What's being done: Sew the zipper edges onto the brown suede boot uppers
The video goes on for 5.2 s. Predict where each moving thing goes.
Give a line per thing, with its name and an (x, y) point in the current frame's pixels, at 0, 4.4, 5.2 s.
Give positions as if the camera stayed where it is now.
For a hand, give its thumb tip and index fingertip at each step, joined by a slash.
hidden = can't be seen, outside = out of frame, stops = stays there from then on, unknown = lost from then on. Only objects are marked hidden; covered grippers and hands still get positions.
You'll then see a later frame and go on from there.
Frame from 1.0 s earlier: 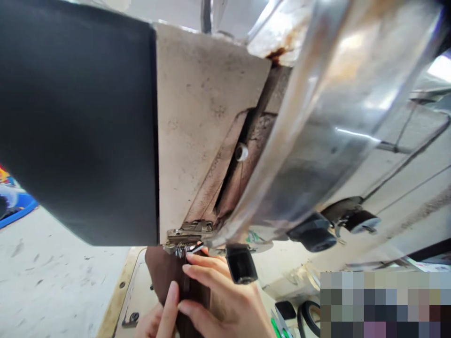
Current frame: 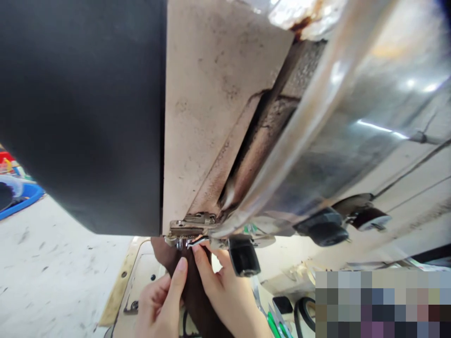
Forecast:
brown suede boot upper: (192, 291) (122, 192) outside
left hand: (187, 265)/(184, 305) (97, 178)/(97, 177) outside

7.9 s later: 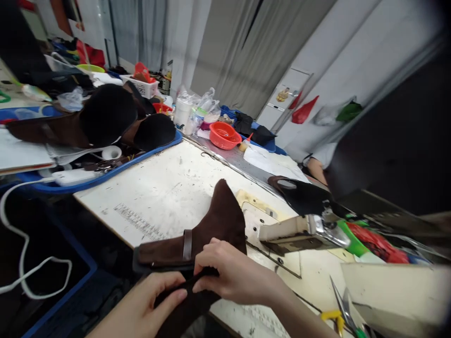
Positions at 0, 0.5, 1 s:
brown suede boot upper: (201, 246) (217, 262) (298, 299)
right hand: (194, 291)/(198, 285) (244, 240)/(233, 246) (319, 286)/(299, 280)

